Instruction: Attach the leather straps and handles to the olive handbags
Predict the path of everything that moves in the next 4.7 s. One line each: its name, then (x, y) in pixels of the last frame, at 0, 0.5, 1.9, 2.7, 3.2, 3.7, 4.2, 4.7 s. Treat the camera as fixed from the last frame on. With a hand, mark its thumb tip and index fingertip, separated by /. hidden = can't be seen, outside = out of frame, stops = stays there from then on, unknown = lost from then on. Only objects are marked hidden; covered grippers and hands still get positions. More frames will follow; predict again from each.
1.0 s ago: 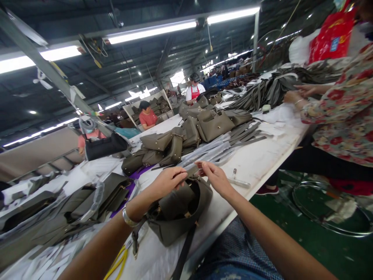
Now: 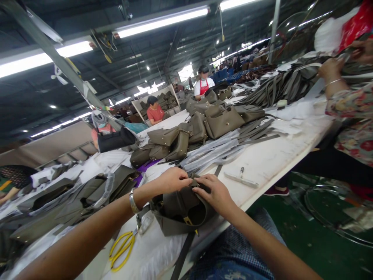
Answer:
left hand: (192, 181)/(182, 188) (191, 186)/(182, 193) (192, 193)/(187, 203) (192, 190)/(188, 198) (193, 192)/(188, 199) (191, 195)/(183, 204) (189, 199)/(182, 210) (188, 199)/(181, 211)
right hand: (195, 190)/(194, 181) (193, 192)/(195, 185) (194, 197)/(193, 188) (194, 196)/(192, 188) (195, 199)/(194, 190) (196, 201)/(195, 192) (193, 204)/(191, 196) (191, 205)/(191, 199)

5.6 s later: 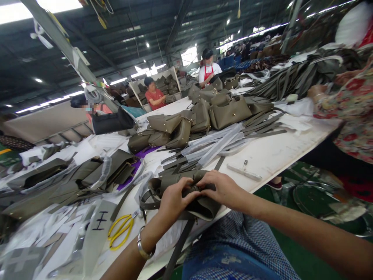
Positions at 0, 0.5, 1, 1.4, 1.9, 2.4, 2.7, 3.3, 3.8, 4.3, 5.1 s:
olive leather handbag: (186, 195) (187, 194) (186, 195) (185, 195) (186, 194) (188, 193) (190, 192) (194, 197) (194, 200) stops
long olive strap with plastic sleeve: hidden hidden hidden hidden hidden (184, 232) (187, 231) (189, 235) (187, 240) (185, 242) (184, 244)
white-handled metal tool: (244, 172) (244, 172) (244, 172) (244, 172) (244, 172) (244, 172) (244, 172) (244, 172) (244, 172) (244, 172) (241, 164)
left hand: (198, 193)/(193, 183) (201, 200)/(199, 190) (196, 196)/(200, 190) (206, 202)/(203, 191) (208, 197)/(205, 189) (202, 196)/(200, 189) (202, 193)/(199, 186) (207, 196)/(205, 200) (210, 197)/(206, 198) (211, 200)/(204, 198) (207, 200)/(203, 199)
right hand: (202, 192)/(197, 188) (204, 192)/(198, 191) (207, 196)/(201, 192) (209, 196)/(206, 195) (214, 194)/(209, 195) (239, 180)/(236, 180) (223, 180)/(217, 172) (217, 196)/(216, 194) (213, 194)/(209, 196) (211, 197)/(212, 194) (239, 165)/(240, 167)

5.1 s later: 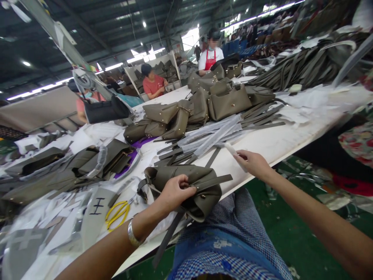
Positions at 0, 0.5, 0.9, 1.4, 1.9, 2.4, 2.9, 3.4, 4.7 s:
olive leather handbag: (186, 189) (183, 189) (182, 188) (182, 186) (184, 190) (178, 190) (160, 199) (152, 203) (147, 198)
long olive strap with plastic sleeve: (174, 227) (167, 232) (160, 240) (162, 233) (172, 197) (140, 186) (153, 140) (145, 109) (169, 141)
white-handled metal tool: (235, 155) (220, 191) (211, 199) (220, 185) (202, 151) (195, 154) (181, 159) (181, 159) hidden
left hand: (198, 189)/(195, 187) (196, 191)/(191, 190) (195, 193)/(192, 190) (196, 192)/(194, 190) (125, 185)/(135, 175) (125, 188)/(132, 187) (128, 136)/(147, 144) (113, 115)/(121, 134) (62, 121)/(69, 131)
right hand: (233, 156)/(234, 158) (211, 194)/(210, 195) (208, 201)/(202, 196) (206, 186)/(208, 192) (201, 153)/(198, 147) (171, 174)/(169, 177) (150, 132)/(169, 149) (170, 79)/(166, 64) (207, 156)/(201, 136)

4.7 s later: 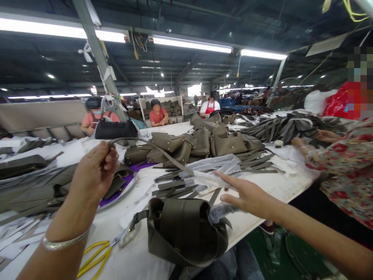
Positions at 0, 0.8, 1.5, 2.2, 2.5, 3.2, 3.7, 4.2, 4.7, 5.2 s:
olive leather handbag: (185, 232) (173, 236) (167, 237) (178, 236) (185, 241) (185, 245) (191, 240) (189, 240) (187, 243) (190, 244)
long olive strap with plastic sleeve: (195, 175) (212, 216) (221, 196) (230, 197) (234, 192) (209, 190) (212, 194) (210, 201) (205, 205) (210, 189)
left hand: (108, 141)/(111, 150) (133, 231)/(134, 213) (121, 204)/(118, 194) (170, 198)/(176, 191) (178, 198)/(183, 194) (194, 189)/(196, 191) (198, 191)/(201, 189) (194, 188)/(199, 194) (194, 189)/(197, 197) (193, 187)/(199, 183)
right hand: (222, 195)/(215, 173) (165, 181)/(171, 194) (161, 199)/(169, 212) (172, 189)/(176, 202) (169, 193)/(167, 175) (278, 121)/(248, 114) (201, 176)/(197, 178) (202, 177)/(200, 182) (205, 177)/(201, 176) (195, 189)/(192, 186)

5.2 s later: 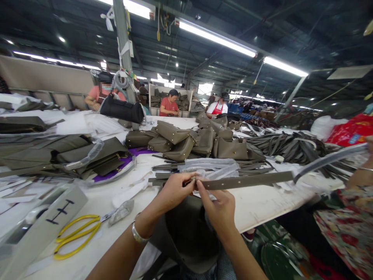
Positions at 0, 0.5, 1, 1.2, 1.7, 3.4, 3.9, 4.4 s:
olive leather handbag: (188, 235) (185, 235) (183, 233) (182, 232) (182, 231) (175, 200) (184, 206) (176, 230)
long olive strap with plastic sleeve: (213, 187) (211, 189) (210, 185) (206, 191) (204, 191) (211, 174) (206, 202) (201, 205)
left hand: (197, 181)/(203, 179) (188, 193)/(188, 184) (185, 186)/(185, 171) (183, 185)/(183, 175) (184, 185)/(184, 175) unknown
right hand: (200, 184)/(197, 180) (227, 172)/(225, 166) unknown

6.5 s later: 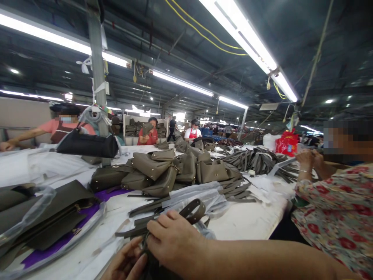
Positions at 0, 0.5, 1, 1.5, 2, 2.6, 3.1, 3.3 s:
olive leather handbag: (172, 266) (164, 270) outside outside outside outside (217, 267) (210, 269)
long olive strap with plastic sleeve: (195, 214) (195, 219) (193, 224) (213, 258) (214, 224) (207, 179) (215, 195) (217, 194)
right hand: (149, 257)/(154, 243) outside/(146, 254) (145, 271)/(153, 256) (147, 266)/(156, 249) (178, 223)/(160, 200) (211, 177)/(202, 172) (222, 204)/(220, 185) (215, 227)/(206, 232)

